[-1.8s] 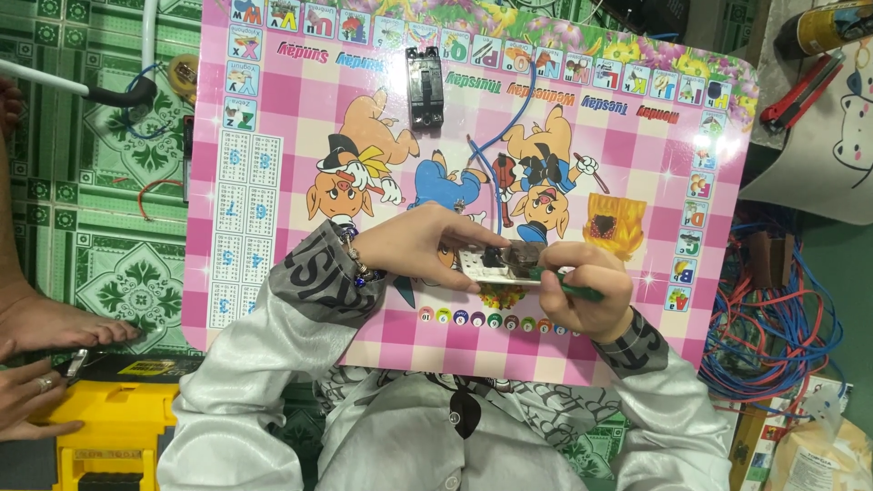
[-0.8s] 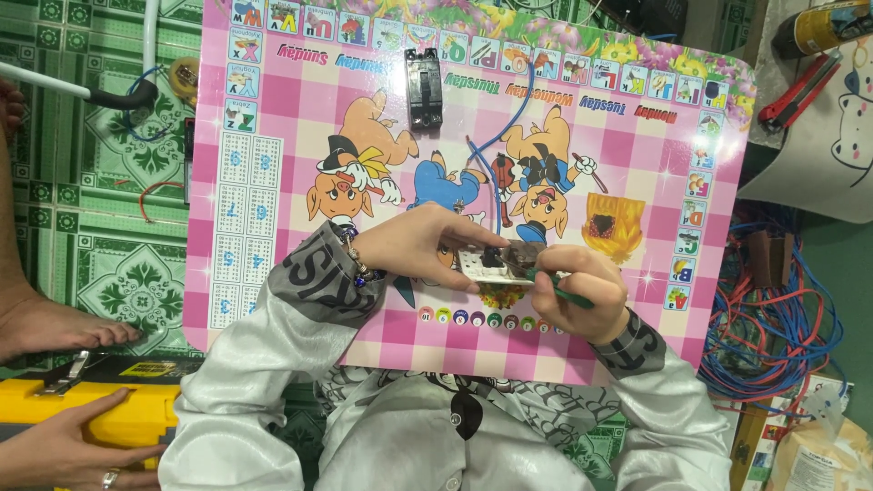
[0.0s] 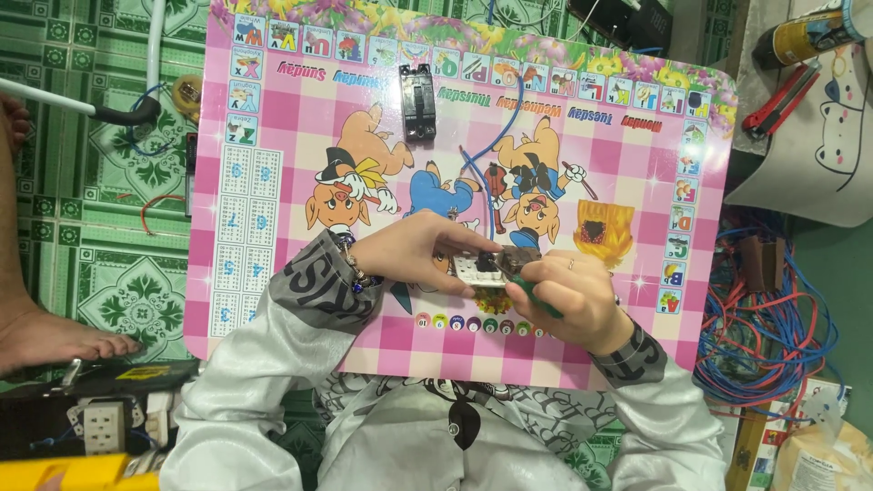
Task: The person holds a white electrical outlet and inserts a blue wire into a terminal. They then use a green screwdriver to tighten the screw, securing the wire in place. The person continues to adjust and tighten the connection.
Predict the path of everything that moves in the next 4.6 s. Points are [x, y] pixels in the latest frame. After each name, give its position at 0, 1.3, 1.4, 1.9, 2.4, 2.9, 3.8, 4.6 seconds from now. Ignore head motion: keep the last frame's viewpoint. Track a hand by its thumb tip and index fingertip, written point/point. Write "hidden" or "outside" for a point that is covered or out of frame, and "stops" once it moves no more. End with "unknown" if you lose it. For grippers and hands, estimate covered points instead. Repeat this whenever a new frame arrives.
green-handled screwdriver: [527, 288] [599, 244] [598, 241] [544, 299] [541, 291] [547, 291] [531, 297] [524, 276]
right hand: [510, 284]/[535, 296] [623, 239]/[626, 228] [627, 234]/[625, 230] [531, 299]/[539, 302] [528, 292]/[536, 293] [540, 289]/[550, 295] [517, 300]/[525, 294] [514, 303]/[520, 299]

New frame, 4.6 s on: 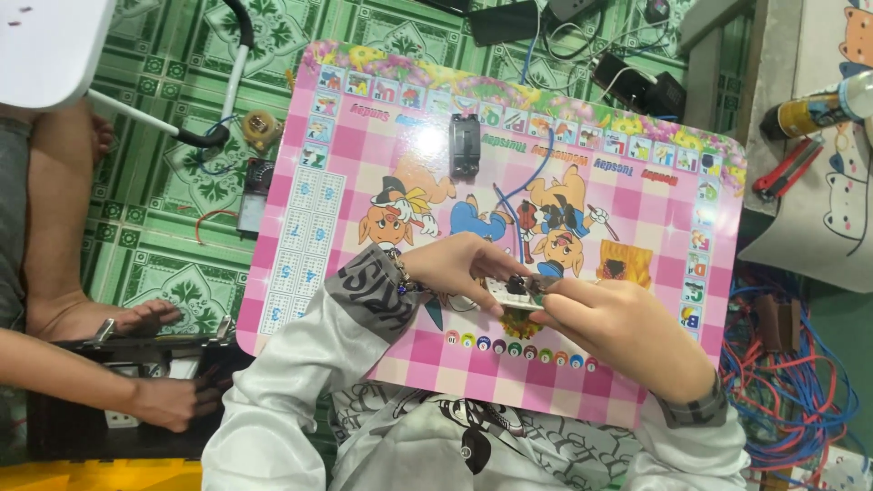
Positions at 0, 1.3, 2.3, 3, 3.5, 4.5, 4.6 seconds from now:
green-handled screwdriver: [552, 296] [607, 301] [558, 299] stops
right hand: [542, 321]/[548, 317] [588, 292]/[602, 300] [546, 297]/[564, 308] [542, 294]/[561, 308] [541, 295]/[558, 307] [540, 291]/[555, 307] [537, 287]/[558, 307]

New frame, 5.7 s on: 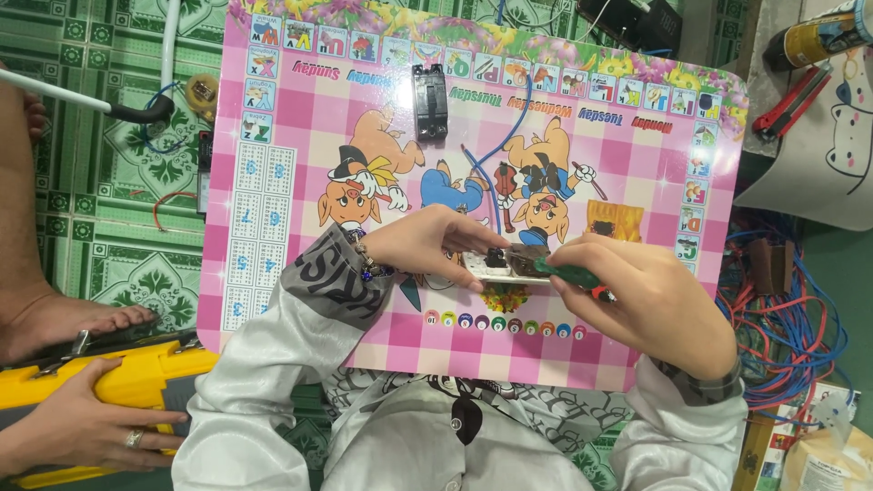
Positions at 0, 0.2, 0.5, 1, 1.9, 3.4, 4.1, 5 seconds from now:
green-handled screwdriver: [561, 271] [551, 274] [547, 273] [547, 276] [545, 275] [549, 277] [539, 278] [546, 275]
right hand: [556, 284]/[560, 265] [545, 288]/[548, 271] [540, 288]/[546, 273] [539, 288]/[545, 273] [536, 292]/[545, 275] [544, 286]/[550, 273] [529, 285]/[550, 276] [528, 275]/[527, 267]

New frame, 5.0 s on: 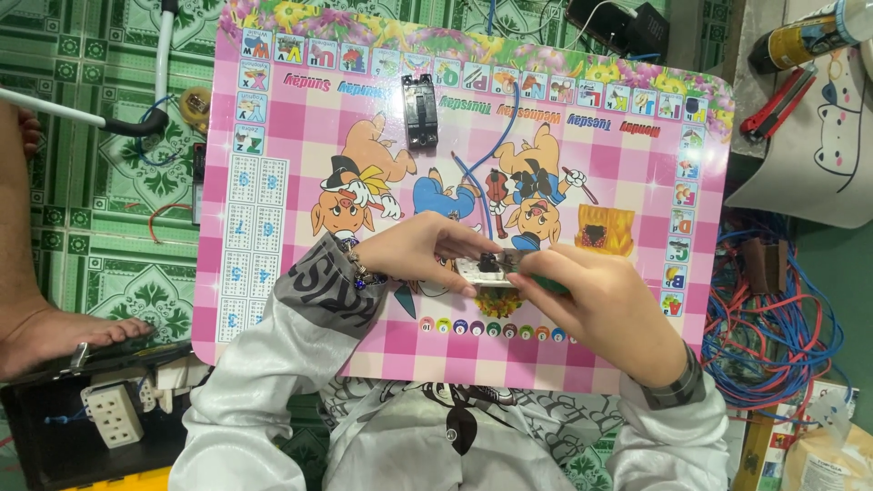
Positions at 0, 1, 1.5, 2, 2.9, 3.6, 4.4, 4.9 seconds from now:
green-handled screwdriver: [537, 280] [532, 281] [583, 298] [535, 283] [530, 281] [524, 280] [525, 264] [538, 267]
right hand: [519, 280]/[518, 272] [532, 286]/[546, 288] [575, 313]/[581, 292] [538, 298]/[543, 295] [531, 289]/[545, 293] [509, 280]/[538, 279] [519, 295]/[525, 268] [515, 270]/[544, 263]

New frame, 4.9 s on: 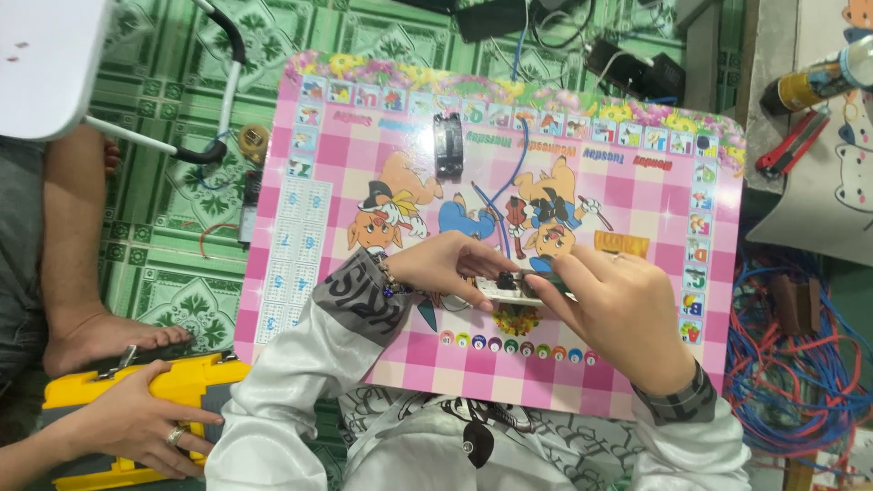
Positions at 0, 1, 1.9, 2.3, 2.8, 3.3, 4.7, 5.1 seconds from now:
green-handled screwdriver: [551, 281] [544, 296] [540, 296] [543, 292] [536, 293] [561, 302] [548, 292] [548, 292]
right hand: [530, 283]/[557, 278] [548, 313]/[550, 310] [565, 314]/[558, 319] [543, 306]/[567, 310] [535, 302]/[566, 313] [553, 314]/[559, 299] [538, 298]/[548, 287] [538, 297]/[547, 286]

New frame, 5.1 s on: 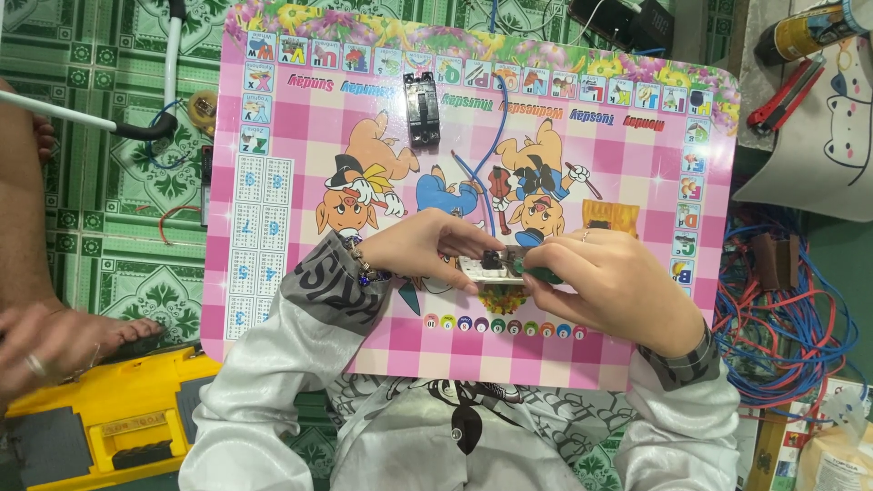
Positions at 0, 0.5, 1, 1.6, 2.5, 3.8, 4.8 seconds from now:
green-handled screwdriver: [537, 273] [533, 275] [528, 262] [539, 270] [590, 269] [536, 267] [530, 263]
right hand: [526, 279]/[536, 266] [513, 285]/[557, 279] [510, 265]/[515, 253] [535, 281]/[533, 265] [581, 282]/[584, 264] [525, 275]/[530, 263] [521, 278]/[541, 260]

